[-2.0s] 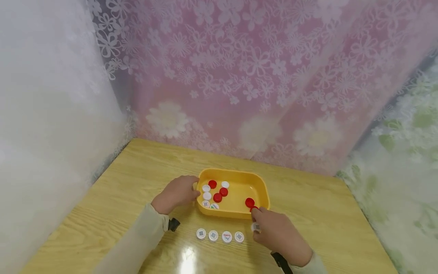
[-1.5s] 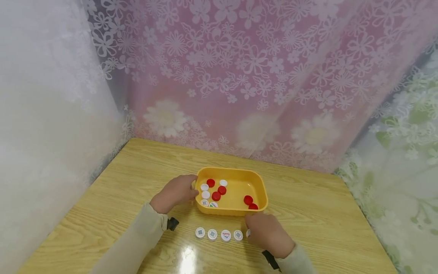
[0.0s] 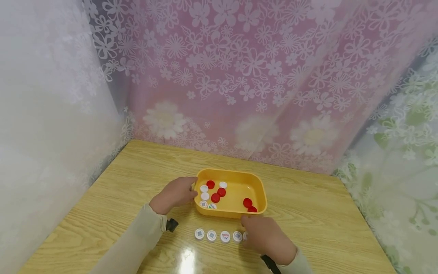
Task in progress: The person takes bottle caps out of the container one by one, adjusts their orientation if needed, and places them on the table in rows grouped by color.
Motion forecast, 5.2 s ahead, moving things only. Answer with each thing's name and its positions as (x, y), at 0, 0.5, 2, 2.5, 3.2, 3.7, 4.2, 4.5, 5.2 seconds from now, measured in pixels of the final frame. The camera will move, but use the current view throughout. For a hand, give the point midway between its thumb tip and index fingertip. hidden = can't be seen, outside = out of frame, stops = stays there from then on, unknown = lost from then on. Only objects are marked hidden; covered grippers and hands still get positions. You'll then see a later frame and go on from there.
white bottle cap with green half-circle logo: (212, 206) (212, 206) hidden (223, 194) (196, 259) (196, 265) (199, 262) (199, 262) (196, 253)
right hand: (247, 236) (234, 194) (224, 204) (226, 198) (199, 257) (199, 264) (206, 272) outside (201, 271)

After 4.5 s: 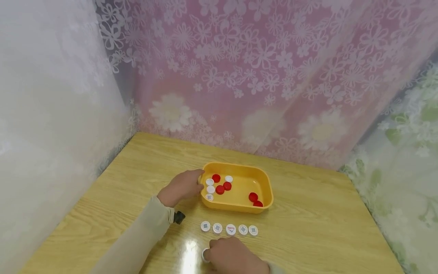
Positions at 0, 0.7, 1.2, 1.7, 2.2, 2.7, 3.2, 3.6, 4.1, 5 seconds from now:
white bottle cap with green half-circle logo: (205, 255) (203, 246) stops
white bottle cap with QR code: (209, 197) (209, 197) (209, 197) (209, 197) (209, 197) (212, 192) (215, 187) (217, 184) (226, 224) (214, 252)
right hand: (213, 268) (208, 264) (206, 263) (205, 258) (217, 188) (215, 193) (220, 195) (222, 189) (229, 225) (218, 254)

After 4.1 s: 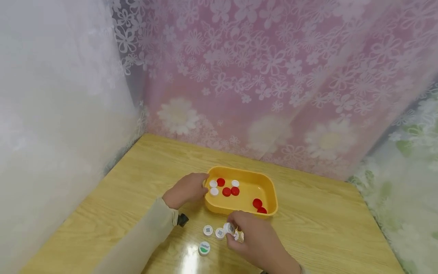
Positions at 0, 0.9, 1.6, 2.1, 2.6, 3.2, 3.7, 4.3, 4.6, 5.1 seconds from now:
white bottle cap with QR code: (229, 228) (216, 257) (216, 259) (214, 252) stops
white bottle cap with teal lettering: (213, 183) (213, 183) (213, 183) (213, 183) (213, 183) (213, 183) hidden hidden hidden (217, 197)
right hand: (233, 230) (221, 259) (223, 266) (222, 264) (222, 264) (231, 197) (221, 195) (224, 200) (223, 201) (224, 196)

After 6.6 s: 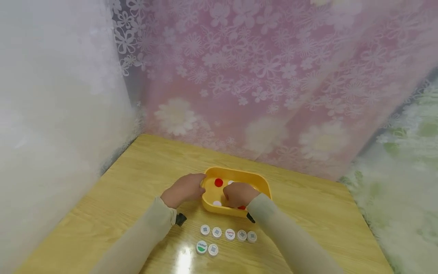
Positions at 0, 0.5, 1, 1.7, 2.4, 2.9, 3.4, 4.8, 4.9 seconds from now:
white bottle cap with teal lettering: hidden hidden hidden (233, 240) (229, 259) (228, 253) stops
right hand: (233, 202) (238, 203) (239, 202) (233, 241) (234, 262) (234, 257) (236, 254) (222, 201) (221, 202)

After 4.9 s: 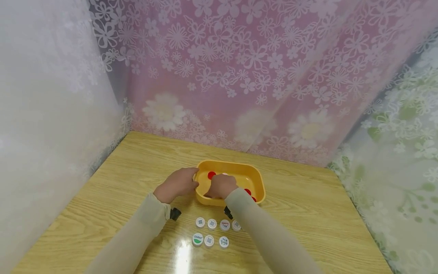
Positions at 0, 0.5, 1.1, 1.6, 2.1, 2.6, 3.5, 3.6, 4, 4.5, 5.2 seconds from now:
plain white bottle cap: hidden (214, 183) (237, 237) (237, 242) stops
right hand: (215, 194) (218, 186) (239, 236) (241, 244) (241, 244) (239, 246) (239, 221) (241, 207) (238, 176) (235, 175) (229, 176)

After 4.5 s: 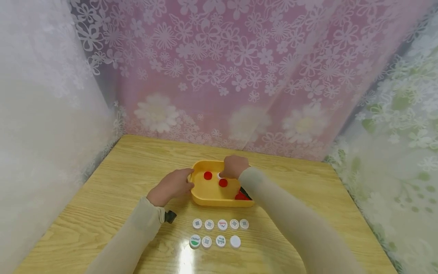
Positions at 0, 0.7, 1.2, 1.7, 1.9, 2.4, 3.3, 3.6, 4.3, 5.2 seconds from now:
white bottle cap with green lettering: (220, 175) hidden hidden (225, 178) (238, 208) (255, 242) (251, 241) (253, 239) (249, 236) (247, 236)
right hand: (230, 174) (225, 176) (224, 178) (230, 183) (240, 209) (256, 244) (253, 243) stops

